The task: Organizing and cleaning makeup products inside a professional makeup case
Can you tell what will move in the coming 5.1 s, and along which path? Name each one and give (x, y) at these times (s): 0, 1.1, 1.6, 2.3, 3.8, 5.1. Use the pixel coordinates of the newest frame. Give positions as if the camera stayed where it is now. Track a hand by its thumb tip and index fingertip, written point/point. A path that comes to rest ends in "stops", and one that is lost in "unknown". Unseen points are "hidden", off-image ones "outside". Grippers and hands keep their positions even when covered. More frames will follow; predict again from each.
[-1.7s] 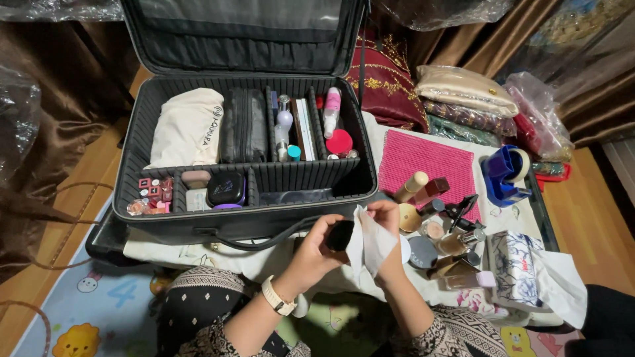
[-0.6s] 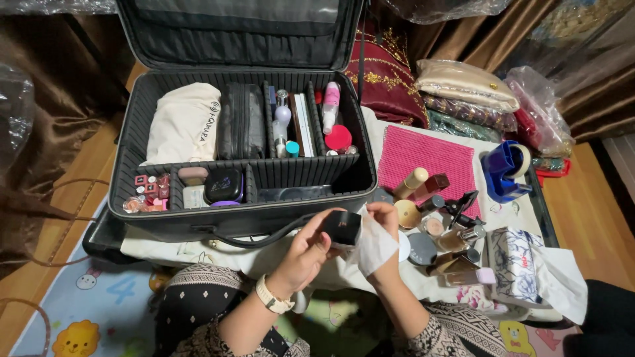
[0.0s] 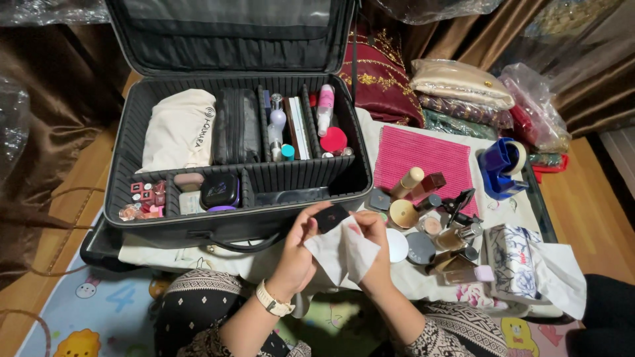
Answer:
small black square cosmetic jar: (331, 218) (330, 225) (327, 226) (348, 237) hidden (325, 219)
white cleaning wipe: (343, 252) (352, 247) (360, 246) (421, 250) (341, 219) (337, 195)
left hand: (313, 219)/(329, 205) (320, 230)/(334, 207) (317, 221)/(331, 205) (337, 233)/(345, 218) (344, 236)/(327, 192) (337, 242)/(316, 179)
right hand: (349, 230)/(352, 221) (348, 227)/(354, 229) (346, 229)/(349, 220) (354, 218)/(354, 211) (335, 212)/(337, 203) (340, 222)/(337, 197)

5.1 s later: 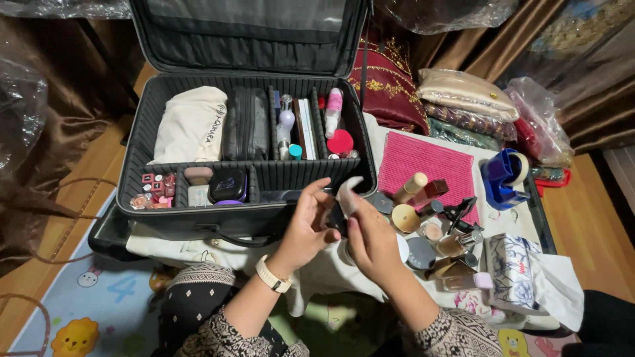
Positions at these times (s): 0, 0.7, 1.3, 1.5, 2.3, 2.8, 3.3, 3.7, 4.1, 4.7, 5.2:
small black square cosmetic jar: (335, 218) (337, 229) (329, 222) (335, 225) (329, 208) (338, 213) (344, 208) (346, 214) (348, 214) (334, 206) (331, 205)
white cleaning wipe: (348, 195) (345, 200) (344, 221) (347, 210) (351, 233) (368, 201) (375, 202) (374, 200) (374, 195) (363, 202) (361, 207)
left hand: (346, 240)/(328, 179) (338, 235)/(331, 177) (333, 235)/(318, 172) (330, 242)/(313, 171) (337, 230)/(303, 172) (346, 234)/(312, 173) (348, 231)/(312, 177) (354, 237)/(316, 177) (353, 237)/(324, 179) (350, 228)/(310, 178) (345, 226)/(305, 170)
right hand: (350, 222)/(348, 196) (328, 253)/(348, 200) (333, 247)/(345, 222) (329, 248)/(357, 205) (344, 255)/(366, 225) (359, 232)/(374, 201) (353, 231)/(378, 207) (368, 230)/(384, 201) (373, 221)/(382, 196) (350, 229)/(371, 207) (356, 236)/(364, 209)

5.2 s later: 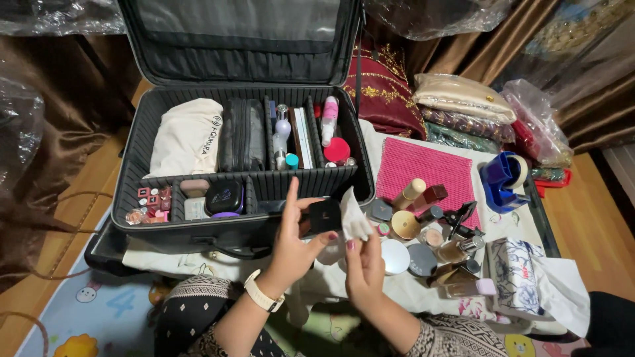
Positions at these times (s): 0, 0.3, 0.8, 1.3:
small black square cosmetic jar: (323, 216) (334, 225) (332, 216) (321, 219)
white cleaning wipe: (354, 217) (358, 202) (362, 210) (351, 228)
left hand: (338, 238)/(296, 182) (341, 251)/(306, 183) (340, 239)/(296, 189) (328, 241)/(291, 190)
right hand: (350, 247)/(358, 219) (357, 230)/(359, 208) (353, 237)/(361, 226) (367, 230)/(364, 214)

